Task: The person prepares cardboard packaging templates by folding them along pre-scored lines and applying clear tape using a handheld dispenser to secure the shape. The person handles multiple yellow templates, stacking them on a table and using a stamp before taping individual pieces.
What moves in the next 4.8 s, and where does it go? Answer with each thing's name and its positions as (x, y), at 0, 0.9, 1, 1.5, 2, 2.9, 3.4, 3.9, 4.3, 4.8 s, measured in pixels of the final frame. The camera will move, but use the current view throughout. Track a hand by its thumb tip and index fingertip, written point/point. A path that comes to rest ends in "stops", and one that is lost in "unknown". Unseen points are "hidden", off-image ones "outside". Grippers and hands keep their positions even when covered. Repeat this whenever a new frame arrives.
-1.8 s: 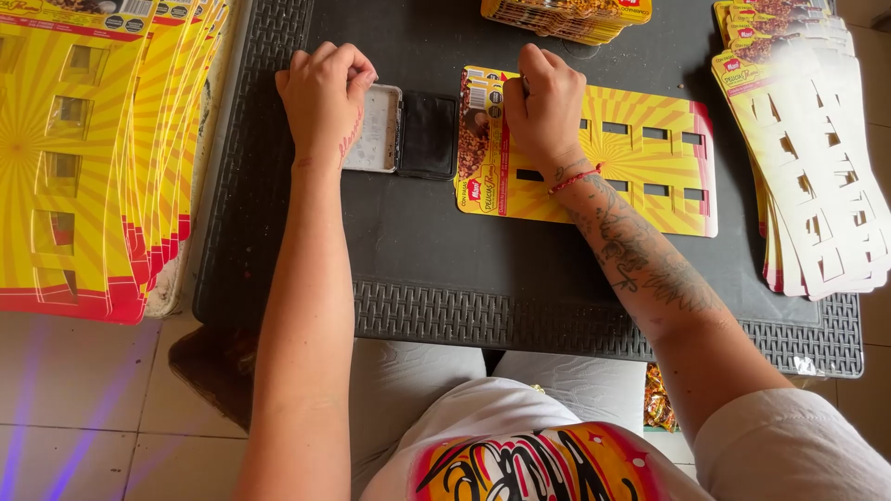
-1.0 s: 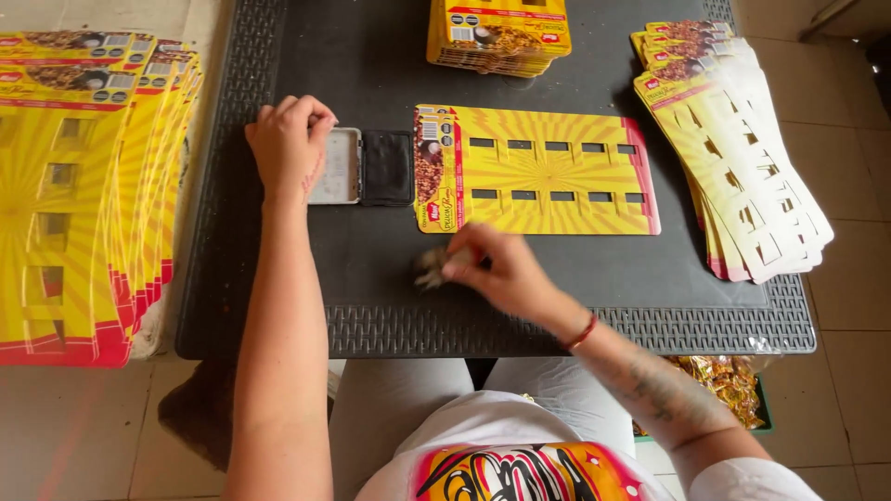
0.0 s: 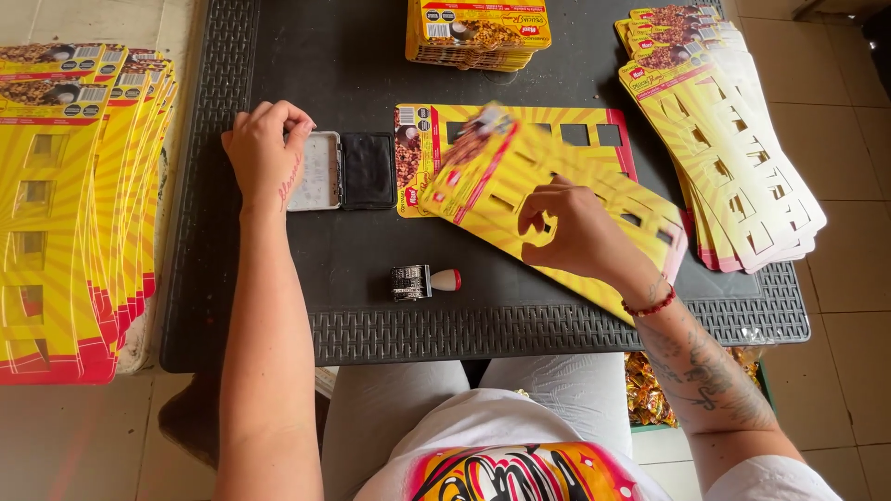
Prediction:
yellow cardboard template: (554, 212) (576, 196) (568, 199) (566, 200) (565, 202) (515, 200) (723, 179) (704, 157) stops
yellow cardboard template: hidden (534, 241) (529, 239) (528, 244) (528, 244) (528, 244) (528, 244) (528, 244) (526, 218) (528, 212)
right hand: (516, 255)/(525, 236) (544, 243)/(559, 205) (530, 248)/(547, 211) (518, 233)/(536, 215) (639, 273)/(689, 249) (599, 255)/(642, 234) (819, 219)/(842, 218) (689, 227)/(747, 198) (538, 281)/(527, 233) (435, 304)/(431, 278)

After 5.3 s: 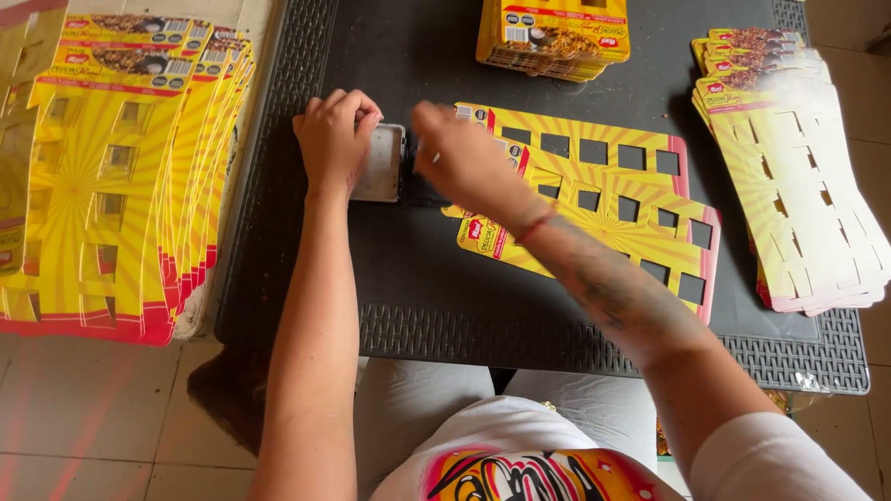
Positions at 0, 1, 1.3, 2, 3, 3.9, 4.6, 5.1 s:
date stamp with red-tipped handle: (418, 156) (533, 135) (536, 142) (542, 137) (495, 298) stops
yellow cardboard template: (590, 230) (590, 230) (590, 230) (590, 230) (590, 230) (590, 230) (607, 282) (660, 255)
right hand: (431, 154)/(426, 141) (534, 133)/(544, 137) (534, 137)/(545, 145) (538, 135)/(549, 141) (603, 378)/(636, 326) (663, 375)/(672, 353) (712, 393)/(721, 400) unknown

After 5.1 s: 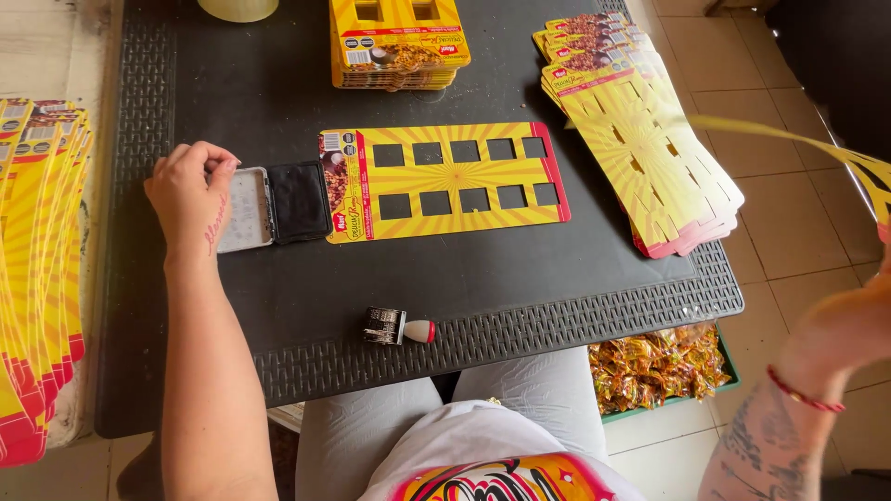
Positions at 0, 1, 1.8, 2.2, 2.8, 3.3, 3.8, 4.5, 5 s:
date stamp with red-tipped handle: (398, 327) (376, 304) (273, 196) (358, 120) (346, 110) (349, 121) (339, 119) (366, 115) (347, 288)
yellow cardboard template: (550, 234) (640, 164) stops

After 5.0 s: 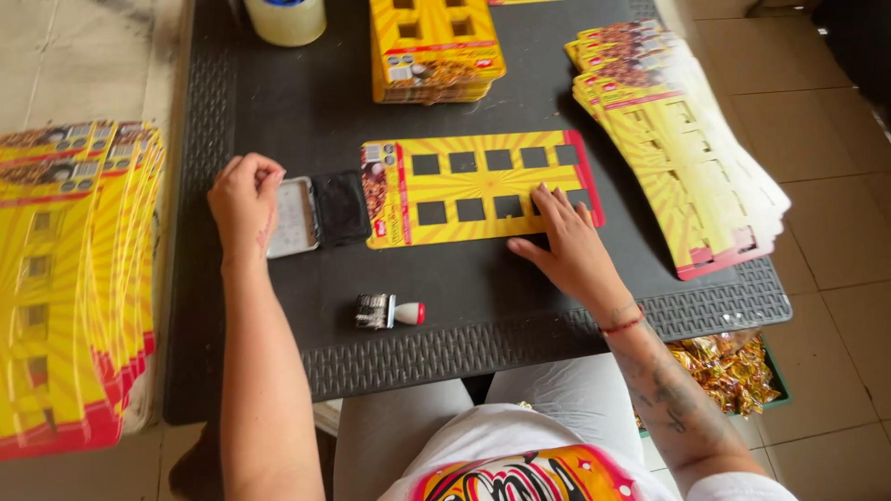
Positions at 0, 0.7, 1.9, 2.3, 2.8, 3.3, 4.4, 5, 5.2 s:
yellow cardboard template: (483, 186) (508, 228) (726, 169) (705, 177) hidden hidden hidden hidden hidden
stack of yellow cardboard templates: (678, 153) (678, 153) (678, 153) (678, 153) (699, 139) (701, 178) (591, 90) (577, 162) (583, 165)
left hand: (279, 172)/(275, 174) (271, 174)/(279, 179) (525, 326)/(523, 313) (663, 272)/(629, 213) (704, 215)/(637, 160) (560, 214)/(440, 134) (557, 154)/(519, 97) (451, 178)/(443, 121) (467, 159)/(447, 123)
right hand: (500, 254)/(526, 193) (575, 372)/(604, 305) (787, 267)/(778, 264) (743, 163)/(777, 155) (732, 140)/(790, 119) (753, 201)/(816, 179) (623, 116)/(646, 78) (575, 146)/(584, 139) (588, 158)/(622, 110)

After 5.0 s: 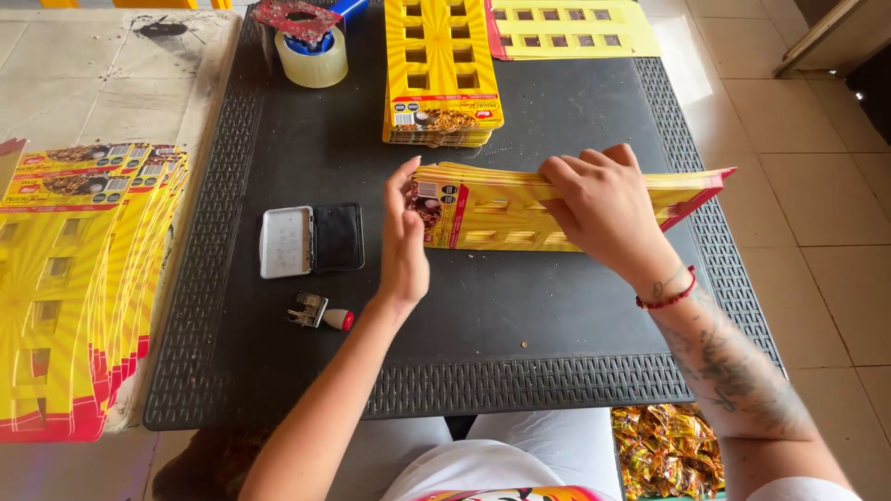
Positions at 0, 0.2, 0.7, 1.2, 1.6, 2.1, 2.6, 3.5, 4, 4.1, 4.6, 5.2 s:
stack of yellow cardboard templates: (557, 209) (565, 210) (560, 201) (565, 211) (558, 209) (561, 203) (556, 210) (635, 239) (652, 226) (649, 229) (645, 216) (588, 238)
left hand: (409, 217)/(418, 163) (433, 200)/(425, 165) (433, 209)/(422, 162) (446, 203)/(428, 166) (439, 189)/(422, 163) (483, 199)/(416, 158) (477, 202)/(424, 179) (514, 256)/(472, 191) (482, 344)/(477, 311) (478, 348)/(474, 318) (491, 346)/(486, 313) (582, 214)/(625, 196)
right hand: (548, 194)/(555, 188) (559, 206)/(591, 163) (579, 177)/(633, 150) (785, 183)/(712, 150) (660, 231)/(700, 161) (685, 195)/(694, 178) (676, 208)/(687, 200) (768, 270)/(773, 272) (729, 304)/(736, 307) (722, 310)/(731, 320) (721, 298)/(741, 300) (690, 305)/(726, 310)

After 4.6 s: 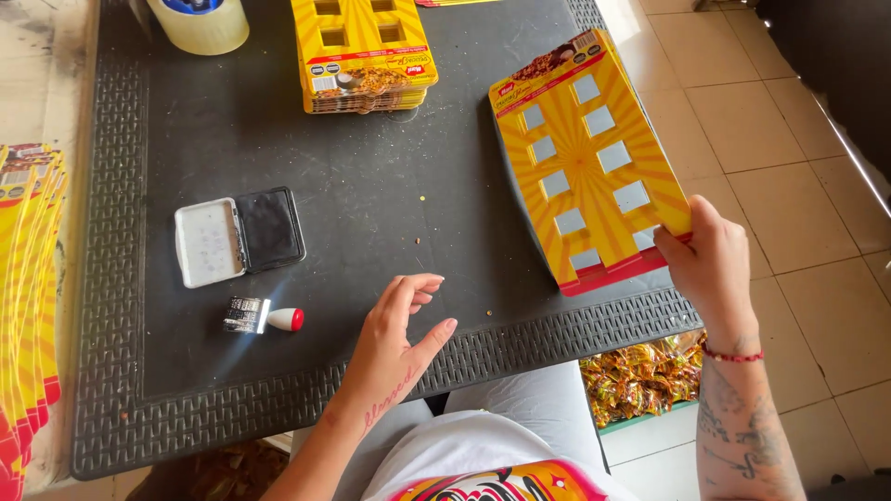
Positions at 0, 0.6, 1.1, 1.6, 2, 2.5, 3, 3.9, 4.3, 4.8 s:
date stamp with red-tipped handle: (262, 316) (262, 316) (262, 316) (262, 316) (262, 316) (262, 316) (262, 316) (262, 316) (246, 309) (191, 306)
stack of yellow cardboard templates: (590, 164) (538, 196) (553, 200) (526, 214) (523, 206) (464, 205) (581, 196) (589, 85) stops
left hand: (452, 322)/(443, 288) (529, 170)/(571, 147) (531, 142)/(544, 169) (482, 171)/(507, 190) (487, 180)/(518, 175) (463, 194)/(484, 202) (516, 197)/(546, 157) (324, 366)/(282, 308) (298, 332)/(307, 312) (302, 270)/(315, 227)
right hand: (668, 238)/(686, 238) (642, 250)/(675, 251) (646, 281)/(678, 246) (646, 263)/(674, 232) (721, 231)/(711, 218) (571, 288)/(594, 244) (707, 213)/(701, 187) (559, 141)/(580, 147) (575, 150)/(597, 135) (576, 148)/(600, 126)

